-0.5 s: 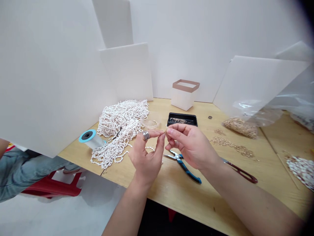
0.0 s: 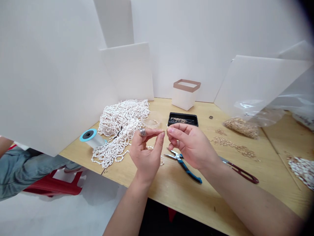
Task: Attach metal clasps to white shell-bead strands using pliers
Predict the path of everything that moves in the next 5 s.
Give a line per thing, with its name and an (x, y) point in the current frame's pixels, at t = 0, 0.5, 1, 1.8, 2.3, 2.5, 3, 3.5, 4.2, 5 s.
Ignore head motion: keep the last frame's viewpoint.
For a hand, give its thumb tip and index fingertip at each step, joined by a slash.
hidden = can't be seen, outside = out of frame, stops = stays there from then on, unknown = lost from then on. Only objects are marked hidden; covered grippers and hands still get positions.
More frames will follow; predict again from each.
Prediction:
white shell-bead strand: (162, 163) (163, 164) (163, 163) (153, 150) (160, 162) (159, 163) (160, 161) (175, 142) stops
small gold clasp: (166, 131) (166, 131) (166, 131) (167, 132) (167, 132) (167, 132) (171, 122) (191, 105) stops
left hand: (163, 135)/(156, 132) (164, 135)/(157, 132) (163, 135)/(158, 133) (164, 139)/(161, 143) (168, 136)/(157, 132) (168, 136)/(159, 131) (174, 125)/(167, 119) (193, 109)/(190, 104) (193, 111)/(191, 106) (196, 113)/(194, 107)
right hand: (168, 129)/(168, 133) (167, 128)/(168, 134) (168, 128)/(168, 134) (167, 131)/(168, 134) (167, 131)/(168, 133) (166, 131)/(168, 134) (172, 120)/(172, 124) (192, 104)/(190, 109) (195, 110)/(188, 111) (198, 110)/(191, 114)

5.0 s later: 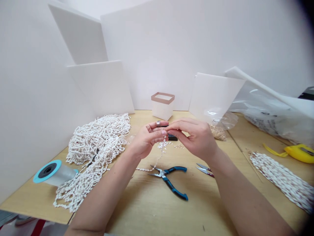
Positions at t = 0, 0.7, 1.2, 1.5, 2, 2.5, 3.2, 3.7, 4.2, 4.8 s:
left hand: (169, 133)/(168, 125) (167, 129)/(164, 124) (168, 131)/(166, 126) (168, 130)/(166, 126) (167, 130)/(165, 126) (167, 131)/(166, 126) (167, 132)/(164, 127) (164, 129)/(160, 124) (164, 129)/(159, 125) (166, 132)/(163, 127)
right hand: (171, 130)/(165, 134) (167, 127)/(165, 128) (167, 128)/(165, 130) (168, 127)/(166, 131) (166, 128)/(165, 131) (168, 128)/(166, 131) (167, 129)/(166, 132) (165, 129)/(163, 129) (166, 131)/(160, 131) (166, 128)/(163, 127)

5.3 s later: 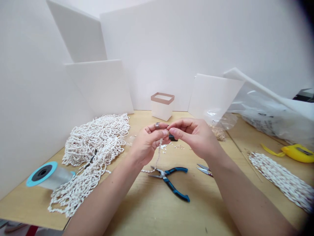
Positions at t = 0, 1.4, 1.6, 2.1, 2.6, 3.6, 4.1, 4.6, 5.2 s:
small gold clasp: hidden (171, 133) (170, 132) (168, 130) (168, 130) (168, 128) (166, 128) stops
left hand: (170, 132)/(167, 128) (173, 134)/(170, 130) (171, 132)/(168, 128) (170, 131)/(167, 126) (169, 131)/(165, 126) (169, 130)/(163, 124) (169, 131)/(162, 124) (170, 131)/(164, 130) (161, 130)/(163, 132)

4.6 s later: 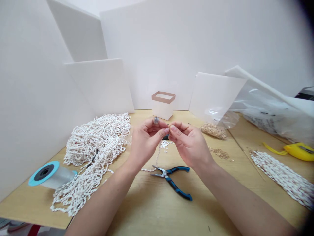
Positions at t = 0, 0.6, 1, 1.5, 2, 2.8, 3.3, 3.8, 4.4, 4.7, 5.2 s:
small gold clasp: (170, 127) (167, 128) (167, 129) (166, 130) (167, 128) (170, 125) hidden hidden (175, 132) stops
left hand: (173, 130)/(167, 129) (164, 129)/(166, 131) (162, 131)/(161, 135) (162, 131)/(161, 135) (162, 133)/(160, 136) (175, 129)/(170, 127) (174, 128)/(170, 134) (172, 127)/(167, 132) (177, 134)/(174, 136) stops
right hand: (170, 127)/(169, 127) (168, 128)/(165, 132) (166, 129)/(163, 132) (166, 129)/(164, 134) (166, 130)/(165, 134) (172, 124)/(169, 126) (171, 125)/(168, 126) (174, 127)/(167, 126) (178, 131)/(175, 134) (177, 129)/(175, 133) (175, 128)/(174, 131)

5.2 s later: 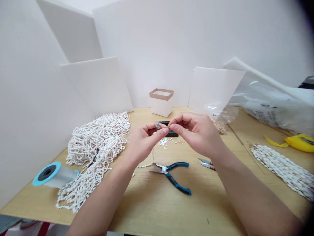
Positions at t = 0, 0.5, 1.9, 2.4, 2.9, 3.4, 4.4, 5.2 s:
left hand: (171, 129)/(170, 132) (171, 129)/(168, 134) (170, 129)/(165, 135) (170, 131)/(166, 137) (169, 130)/(166, 135) (169, 129)/(166, 135) (169, 127)/(165, 133) (168, 123)/(164, 131)

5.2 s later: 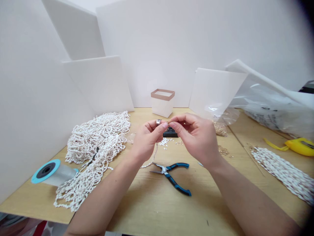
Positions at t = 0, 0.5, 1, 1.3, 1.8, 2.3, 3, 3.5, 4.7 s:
white shell-bead strand: (154, 158) (158, 153) (157, 157) (156, 158) (154, 158) (157, 158) (155, 162) (157, 163) (159, 161)
left hand: (170, 123)/(166, 131) (169, 122)/(164, 132) (170, 121)/(164, 131) (168, 121)/(161, 132) (167, 122)/(165, 130) (167, 121)/(160, 131) (166, 118)/(158, 126) (165, 115)/(160, 121) (177, 129)/(174, 133)
right hand: (171, 123)/(169, 124) (167, 122)/(168, 122) (169, 123)/(168, 123) (172, 123)/(167, 123) (172, 124)/(169, 124) (171, 125)/(165, 123) (174, 119)/(173, 119) (194, 141)/(193, 143) (178, 140)/(178, 143)

